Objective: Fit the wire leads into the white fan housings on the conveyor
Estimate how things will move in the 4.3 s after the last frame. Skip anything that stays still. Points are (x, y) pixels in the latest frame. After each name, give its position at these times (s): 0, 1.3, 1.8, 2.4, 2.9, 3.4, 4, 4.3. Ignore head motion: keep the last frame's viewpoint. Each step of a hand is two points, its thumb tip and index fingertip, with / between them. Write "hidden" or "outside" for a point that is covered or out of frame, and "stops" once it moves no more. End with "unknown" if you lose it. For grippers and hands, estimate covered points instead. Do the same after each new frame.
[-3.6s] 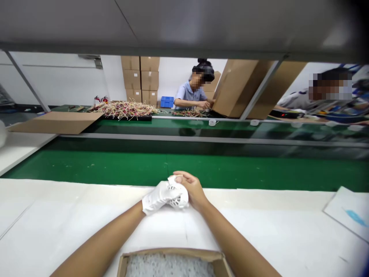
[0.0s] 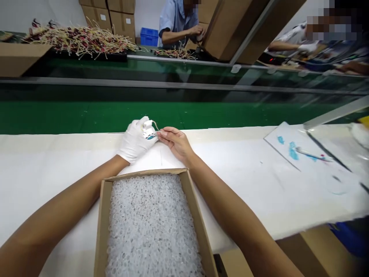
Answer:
white fan housing with wire leads: (149, 131) (151, 132) (150, 133) (152, 133) (156, 141) (152, 140) (155, 142) (154, 142)
left hand: (157, 134)/(150, 121) (153, 135)/(149, 117) (156, 136)/(150, 116) (155, 135)/(153, 115) (165, 148)/(162, 130) (165, 150)/(165, 137) (166, 152)/(168, 141) (163, 152)/(164, 146)

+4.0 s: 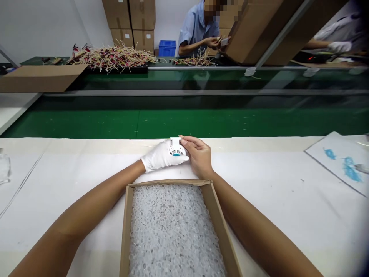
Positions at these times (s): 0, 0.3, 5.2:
left hand: (188, 161)/(189, 149) (185, 161)/(185, 155) (111, 157)/(107, 149)
right hand: (183, 141)/(183, 138) (182, 143)/(182, 139) (193, 127)/(191, 124)

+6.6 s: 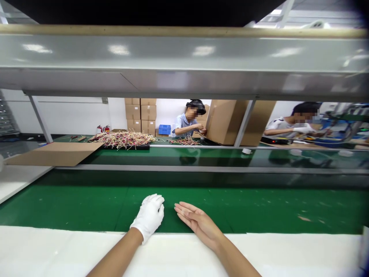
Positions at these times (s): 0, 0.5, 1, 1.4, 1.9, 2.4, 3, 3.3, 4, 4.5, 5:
left hand: (165, 205)/(167, 201) (164, 206)/(168, 203) (163, 206)/(167, 203) (168, 210)/(170, 207) (171, 212)/(171, 208) (171, 211)/(171, 209) (171, 211)/(171, 210) (172, 211)/(171, 211) (171, 211)/(168, 216) (171, 211)/(169, 215) (171, 210)/(170, 213)
right hand: (185, 211)/(181, 203) (184, 210)/(181, 203) (180, 214)/(180, 209) (178, 212)/(176, 211) (182, 209)/(180, 207) (182, 208)/(180, 206) (183, 207)/(181, 204) stops

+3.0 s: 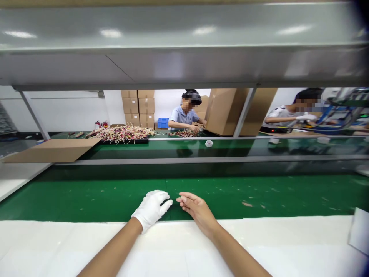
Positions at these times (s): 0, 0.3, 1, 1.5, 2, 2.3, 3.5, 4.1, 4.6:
right hand: (183, 197)/(180, 194) (182, 197)/(180, 195) (182, 198)/(181, 196) (184, 196)/(181, 194) (184, 197)/(182, 194) (184, 197)/(183, 191) (183, 196)/(180, 196) (185, 197)/(186, 202) (185, 197)/(183, 197)

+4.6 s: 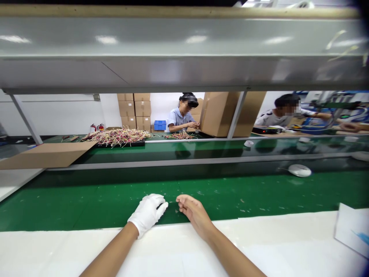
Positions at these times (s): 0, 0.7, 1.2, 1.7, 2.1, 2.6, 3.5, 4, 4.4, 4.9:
left hand: (167, 203)/(166, 207) (167, 203)/(167, 206) (167, 203)/(167, 203) (167, 203)/(167, 204) (167, 203)/(167, 205) (167, 203)/(167, 203) (166, 203)/(167, 200) (173, 209)/(178, 202) (171, 209)/(175, 196) (171, 208)/(174, 194)

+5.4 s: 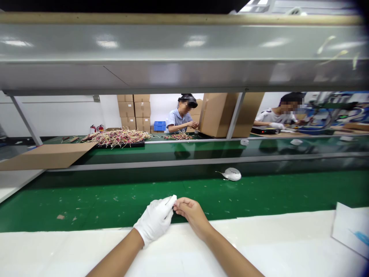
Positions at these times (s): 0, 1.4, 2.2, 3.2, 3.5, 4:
left hand: (169, 210)/(177, 199) (167, 207)/(170, 195) stops
right hand: (176, 204)/(176, 204) (178, 206)/(178, 205) (177, 199)/(175, 195) (178, 202)/(177, 194) (178, 201)/(177, 195) (177, 202)/(177, 198)

